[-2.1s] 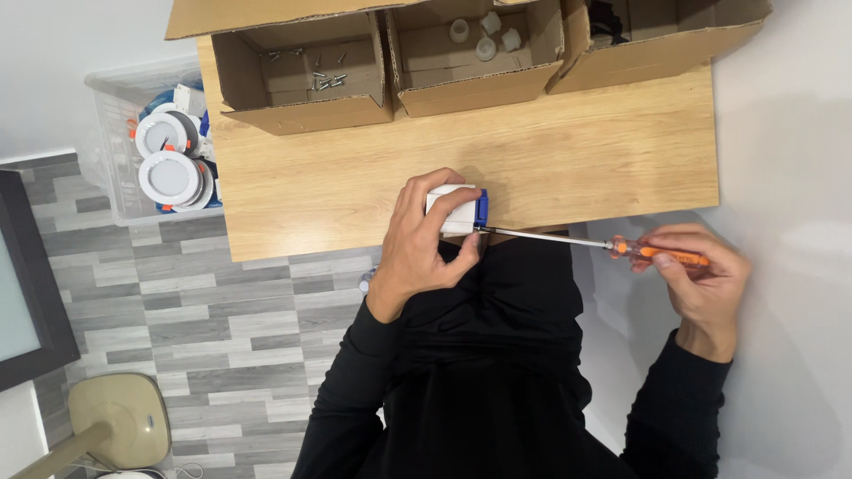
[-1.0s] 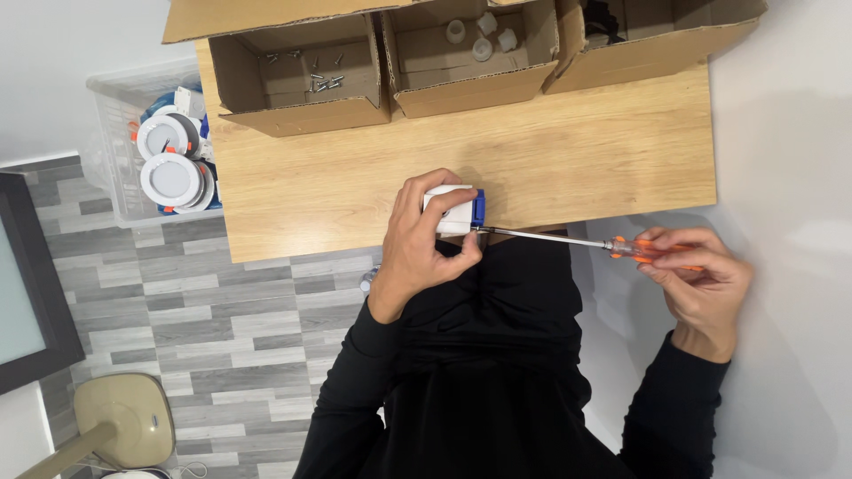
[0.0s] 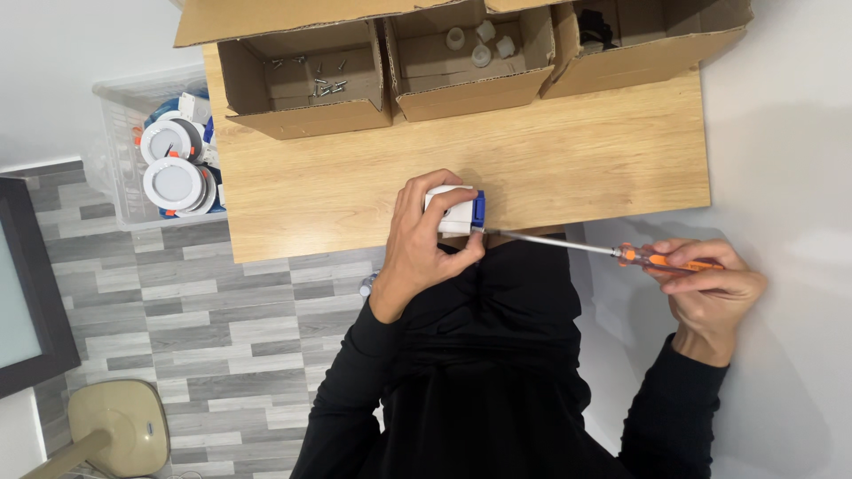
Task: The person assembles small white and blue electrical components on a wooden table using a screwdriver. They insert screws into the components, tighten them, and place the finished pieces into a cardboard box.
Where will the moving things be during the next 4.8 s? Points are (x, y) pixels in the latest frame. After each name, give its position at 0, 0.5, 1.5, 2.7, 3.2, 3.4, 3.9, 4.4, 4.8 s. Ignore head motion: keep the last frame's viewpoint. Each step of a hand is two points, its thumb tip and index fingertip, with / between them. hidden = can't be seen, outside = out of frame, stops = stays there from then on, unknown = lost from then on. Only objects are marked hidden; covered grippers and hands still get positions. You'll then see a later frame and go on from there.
orange-handled screwdriver: (611, 251) (611, 248) (636, 252) (613, 235) (605, 234) (605, 234) (600, 238) stops
left hand: (478, 229)/(473, 193) (479, 234)/(480, 233) (447, 205)/(430, 173) (491, 242)/(484, 205) (490, 237)/(485, 195) stops
right hand: (647, 274)/(666, 290) (650, 269)/(670, 287) (736, 263)/(723, 244) (703, 236)/(704, 230) (694, 236)/(694, 230) (693, 235)/(691, 228) (660, 239)/(666, 235) (660, 228)/(647, 243) (642, 259)/(662, 238)

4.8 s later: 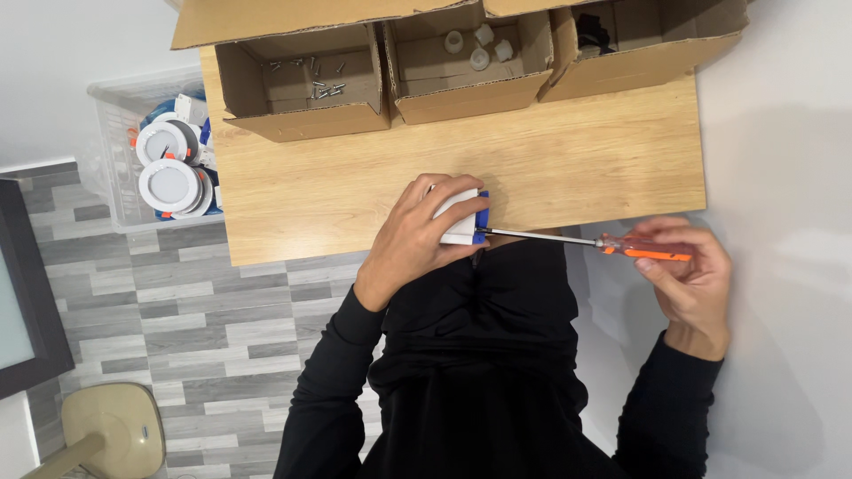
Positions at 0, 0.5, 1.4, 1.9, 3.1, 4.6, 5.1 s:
left hand: (490, 240)/(484, 201) (489, 240)/(485, 201) (491, 240)/(485, 200) (499, 248)/(485, 202) (478, 232)/(485, 202) stops
right hand: (640, 262)/(659, 242) (642, 255)/(654, 245) (654, 241)/(638, 234) (637, 263)/(644, 235) (638, 266)/(654, 254) (651, 254)/(647, 227) (654, 257)/(655, 247)

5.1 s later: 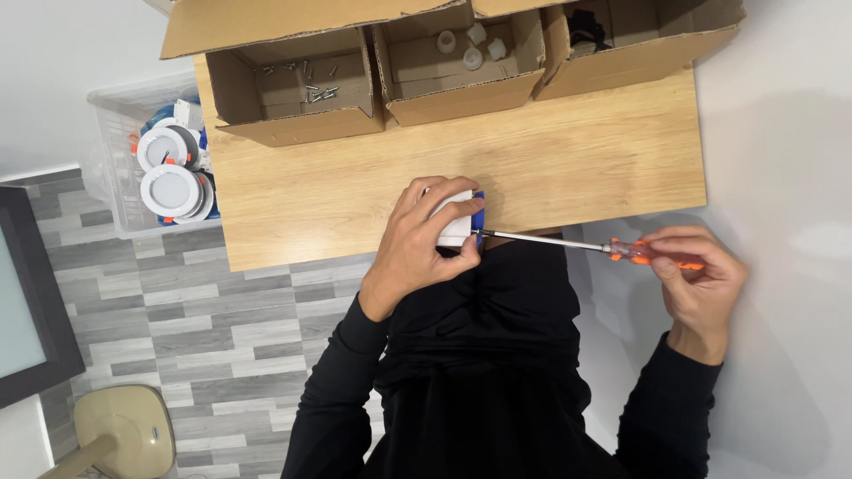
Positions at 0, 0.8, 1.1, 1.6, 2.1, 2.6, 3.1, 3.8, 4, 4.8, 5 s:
orange-handled screwdriver: (598, 247) (608, 247) (612, 243) (615, 239) (619, 236) (616, 225) (614, 248) (612, 245) (611, 245) (607, 239) (605, 239)
small silver screw: (475, 232) (479, 230) (484, 225) (333, 78) hidden hidden hidden hidden hidden hidden hidden
left hand: (471, 232)/(479, 207) (484, 231)/(483, 209) (483, 226)/(480, 223) (332, 80)/(326, 95) (394, 163)/(385, 156) (488, 245)/(467, 191) (491, 236)/(478, 204) (490, 235)/(481, 214) (489, 234)/(484, 215) (487, 235)/(490, 216) (487, 235)/(492, 215)
right hand: (654, 256)/(655, 246) (659, 265)/(674, 267) (668, 267)/(681, 267) (680, 256)/(690, 254) (692, 250)/(687, 236) (694, 247)/(692, 236) (705, 248)/(688, 247) (702, 256)/(691, 244) (702, 254)/(690, 242) (698, 236)/(675, 243) (675, 236)/(677, 234)

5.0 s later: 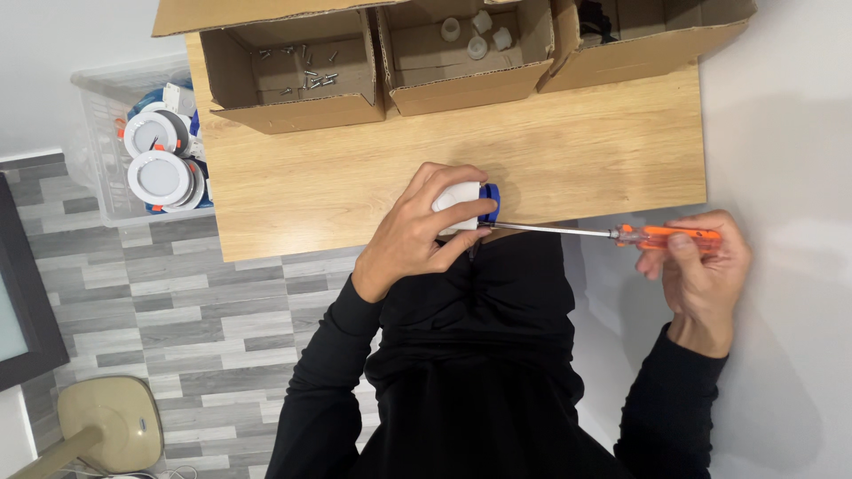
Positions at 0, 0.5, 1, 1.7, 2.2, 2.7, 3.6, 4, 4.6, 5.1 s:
right hand: (674, 232)/(676, 231) (682, 223)/(649, 228) (650, 259)/(663, 239) (666, 223)/(639, 224) (658, 248)/(653, 222) (652, 251)/(664, 223) (651, 242)/(649, 233) (667, 224)/(639, 238) (674, 228)/(644, 232) (643, 256)/(668, 233)

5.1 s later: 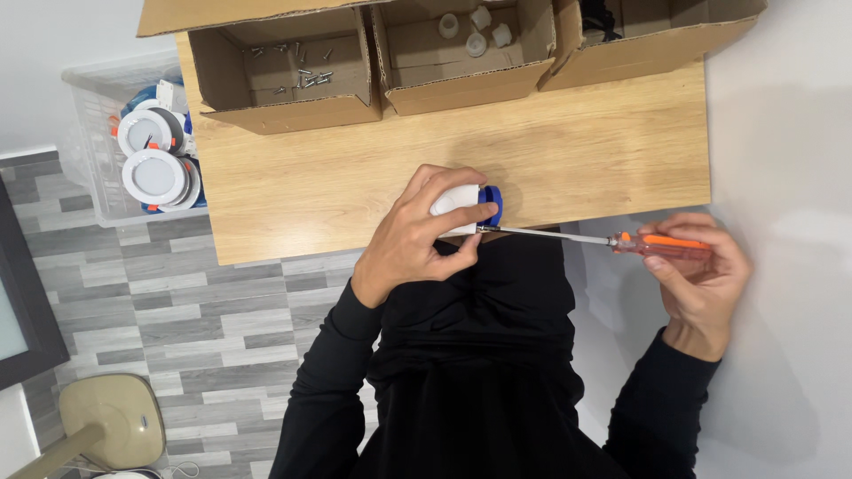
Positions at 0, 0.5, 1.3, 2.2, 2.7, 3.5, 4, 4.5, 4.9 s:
orange-handled screwdriver: (600, 241) (600, 239) (609, 247) (605, 249) (616, 244) (617, 249) (616, 246) (607, 245) (605, 246)
left hand: (478, 228)/(493, 210) (476, 225)/(495, 209) (488, 223)/(495, 209) (421, 186)/(421, 193) (318, 82)/(309, 66) (500, 246)/(480, 193) (496, 250)/(477, 220) (491, 245)/(486, 215) (491, 246)/(488, 219)
right hand: (646, 260)/(672, 237) (649, 253)/(662, 237) (657, 265)/(673, 257) (667, 275)/(676, 262) (683, 275)/(689, 261) (716, 259)/(705, 249) (717, 255)/(708, 248) (701, 250)/(694, 245) (694, 245)/(669, 243)

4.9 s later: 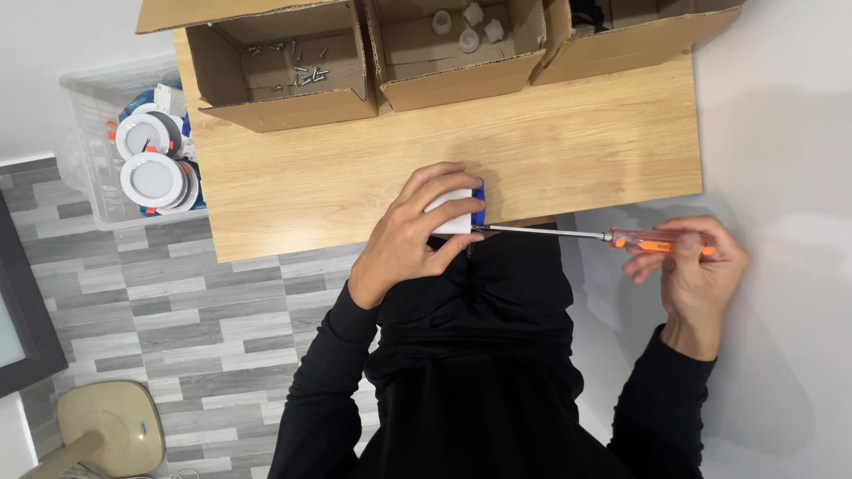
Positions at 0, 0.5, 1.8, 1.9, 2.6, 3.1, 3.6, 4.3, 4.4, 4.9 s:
left hand: (485, 235)/(482, 208) (485, 233)/(487, 208) (481, 231)/(485, 210) (481, 231)/(485, 210) (481, 229)/(485, 210) (481, 231)/(486, 210) (481, 229)/(486, 210) (479, 229)/(485, 210) (474, 230)/(485, 211) (469, 228)/(484, 211)
right hand: (685, 231)/(661, 231) (653, 246)/(659, 230) (645, 245)/(646, 234) (644, 248)/(655, 236) (642, 253)/(660, 238) (642, 248)/(649, 237) (647, 234)/(642, 227) (646, 244)/(651, 235) (643, 251)/(659, 242) (651, 239)/(656, 228)

